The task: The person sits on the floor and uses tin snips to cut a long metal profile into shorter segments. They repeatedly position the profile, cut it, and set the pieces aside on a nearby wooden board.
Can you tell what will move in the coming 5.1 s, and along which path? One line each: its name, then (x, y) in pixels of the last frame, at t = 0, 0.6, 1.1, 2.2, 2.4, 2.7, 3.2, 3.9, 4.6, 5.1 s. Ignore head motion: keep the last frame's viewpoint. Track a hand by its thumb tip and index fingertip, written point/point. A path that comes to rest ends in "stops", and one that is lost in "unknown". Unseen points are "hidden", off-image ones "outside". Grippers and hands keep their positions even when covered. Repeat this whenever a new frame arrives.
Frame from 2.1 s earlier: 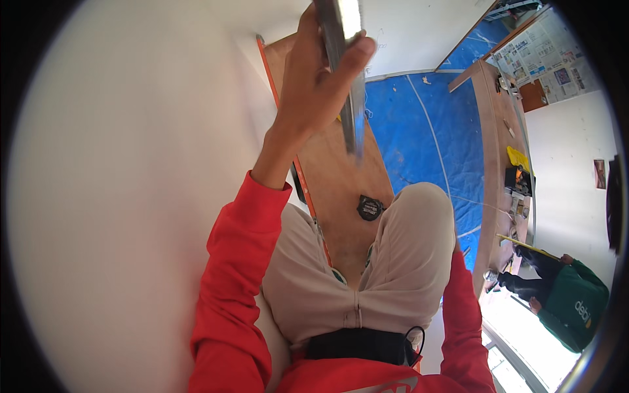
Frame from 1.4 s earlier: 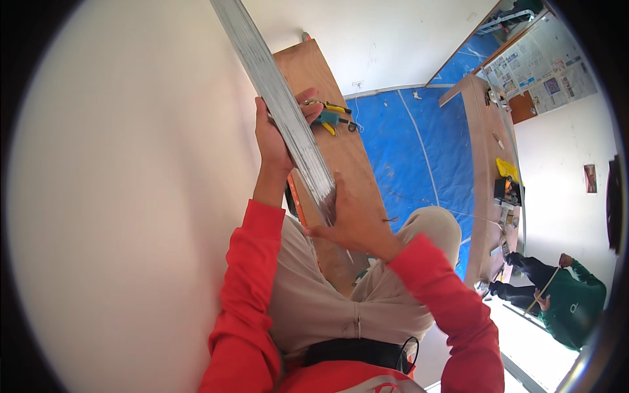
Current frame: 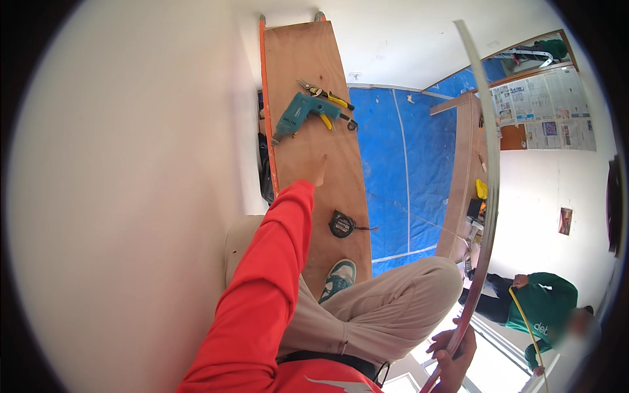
long silver metal profile: (490, 201) (487, 228) (483, 239) (471, 234) (469, 231) (466, 230) (466, 228) (460, 219) (454, 223) (450, 220)
teal electric drill: (303, 109) (303, 109) (309, 107) (308, 109) (310, 112) (310, 113) (310, 118) (317, 134) (331, 137) (331, 137)
left hand: (317, 174)/(325, 153) (336, 141)/(339, 130) (305, 128)/(287, 106) (299, 131)/(280, 111) (297, 134)/(285, 111) (296, 136)/(288, 111) (296, 144)/(287, 120) (298, 159)/(294, 130) (330, 129)/(325, 122) (320, 119)/(319, 120)
right hand: (436, 334)/(451, 324) (409, 357)/(414, 354) (394, 358)/(410, 354) (390, 360)/(416, 352) (397, 358)/(418, 353) (393, 358)/(414, 353) (394, 358)/(411, 354) (394, 356)/(407, 357) (394, 356)/(407, 350) (390, 359)/(400, 358)

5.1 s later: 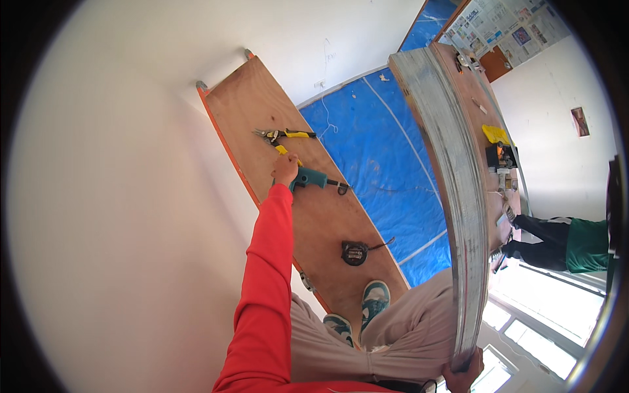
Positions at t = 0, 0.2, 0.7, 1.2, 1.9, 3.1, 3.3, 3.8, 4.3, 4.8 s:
long silver metal profile: (465, 196) (466, 199) (468, 195) (471, 191) (459, 196) (446, 165) (431, 128) (252, 141) (194, 157) (260, 122)
yellow and black tin snips: (275, 137) (274, 138) (274, 136) (275, 138) (277, 136) (235, 284) (196, 351) (195, 248) (199, 222) (316, 249)
left hand: (294, 156)/(294, 156) (293, 162)/(291, 158) (288, 157)/(290, 152) (300, 161)/(288, 154) (290, 144)/(283, 144) (295, 303)/(275, 282) (281, 345)/(251, 326) (265, 290)/(235, 245) (270, 261)/(250, 250) (312, 263)/(312, 248)
right hand: (446, 362)/(455, 357) (447, 361)/(453, 361) (443, 364)/(456, 357) (441, 366)/(459, 353) (437, 365)/(454, 355) (439, 350)/(474, 311) (423, 297)/(455, 247) (323, 264)/(332, 232) (316, 275)/(344, 223) (341, 258)/(369, 213)

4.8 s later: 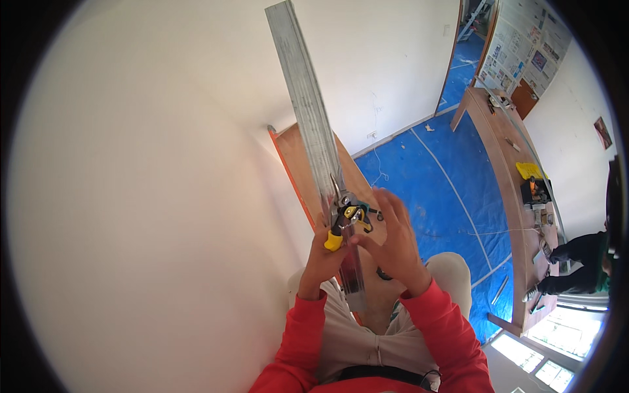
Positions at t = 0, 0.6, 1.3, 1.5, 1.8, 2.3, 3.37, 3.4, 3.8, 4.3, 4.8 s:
long silver metal profile: (321, 152) (327, 157) (349, 130) (356, 120) (379, 106) (395, 104) (390, 185) (387, 178) (363, 163) (388, 222) (397, 206)
yellow and black tin snips: (346, 213) (373, 206) (431, 189) (435, 190) (444, 188) (445, 190) (448, 210) (447, 206) (467, 175) (414, 191) (432, 190)
left hand: (347, 244)/(347, 231) (335, 242)/(320, 223) (352, 241)/(354, 187) (350, 225)/(335, 185) (346, 216)/(343, 177) (349, 222)/(352, 179) (343, 198)/(339, 178) (340, 193)/(337, 171) (326, 159)/(328, 142) (391, 162)/(401, 154) (397, 145)/(431, 123)
right hand: (361, 225)/(377, 198) (375, 238)/(370, 234) (416, 233)/(412, 196) (417, 228)/(419, 187) (424, 216)/(441, 178) (425, 211)/(435, 178) (449, 195)/(440, 179) (452, 194)/(439, 180) (478, 191)/(445, 172) (406, 205)/(386, 191) (410, 207)/(400, 183)

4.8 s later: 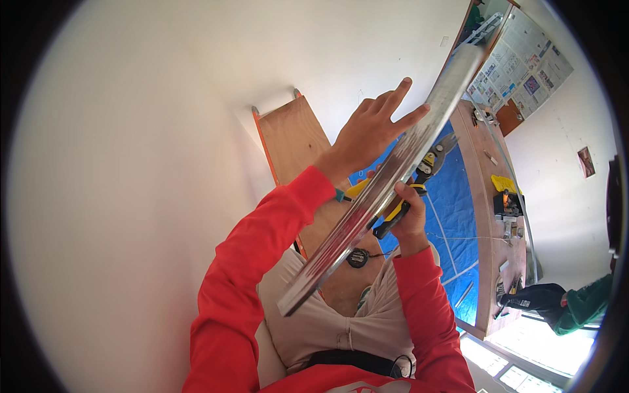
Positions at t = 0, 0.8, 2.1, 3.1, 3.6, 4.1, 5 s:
long silver metal profile: (385, 184) (372, 158) (362, 194) (359, 195) (359, 195) (357, 202) (356, 200)
yellow and black tin snips: (421, 173) (431, 177) (383, 246) (377, 247) (376, 246) (374, 251) (372, 249)
left hand: (392, 126)/(428, 109) (340, 191)/(332, 168) (335, 215)/(337, 194) (329, 215)/(333, 191) (334, 212)/(335, 194) (332, 214)/(333, 201) (331, 212)/(334, 200)
right hand: (399, 186)/(389, 163) (414, 192)/(413, 165) (370, 289)/(384, 245) (365, 289)/(380, 246) (364, 288)/(376, 247) (362, 286)/(371, 256) (359, 285)/(366, 260)

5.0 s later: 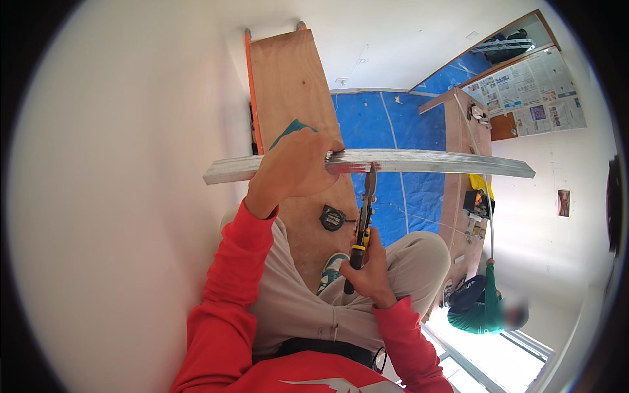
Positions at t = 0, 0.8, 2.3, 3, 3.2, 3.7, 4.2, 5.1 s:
long silver metal profile: (366, 160) (361, 155) (359, 161) (360, 159) (356, 155) (341, 147) (346, 152) (349, 156)
yellow and black tin snips: (364, 221) (354, 212) (352, 216) (356, 210) (351, 207) (340, 218) stops
left hand: (331, 168)/(337, 152) (322, 165)/(331, 153) (320, 166)/(333, 151) (323, 166)/(334, 152) (319, 162)/(331, 149) (302, 157)/(307, 149) (309, 163)/(309, 157) (313, 165)/(308, 162)
right hand: (342, 260)/(354, 231) (340, 256)/(350, 216) (333, 254)/(343, 232) (338, 249)/(342, 234) (335, 249)/(341, 228) (331, 256)/(338, 232) (331, 250)/(339, 230) (330, 247)/(341, 229)

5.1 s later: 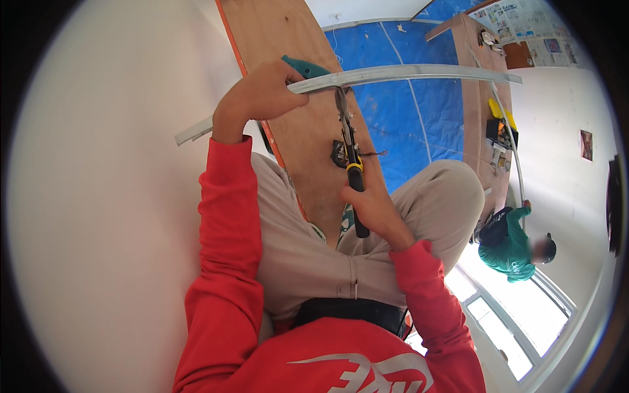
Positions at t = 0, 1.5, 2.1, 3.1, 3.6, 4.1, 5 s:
long silver metal profile: (344, 79) (342, 82) (346, 82) (333, 90) (325, 93) (323, 72) (337, 50)
yellow and black tin snips: (349, 147) (350, 149) (350, 149) (343, 153) (342, 155) (341, 175) (328, 136)
left hand: (301, 96)/(296, 94) (303, 100)/(297, 100) (306, 100)/(298, 100) (297, 109)/(291, 109) (290, 112)/(286, 114) (288, 97)/(285, 100) (304, 93)/(306, 56)
right hand: (340, 189)/(351, 165) (340, 190)/(350, 164) (339, 190)/(350, 171) (335, 192)/(344, 188) (337, 195)/(343, 188) (346, 222)/(342, 193) (313, 139)/(344, 145)

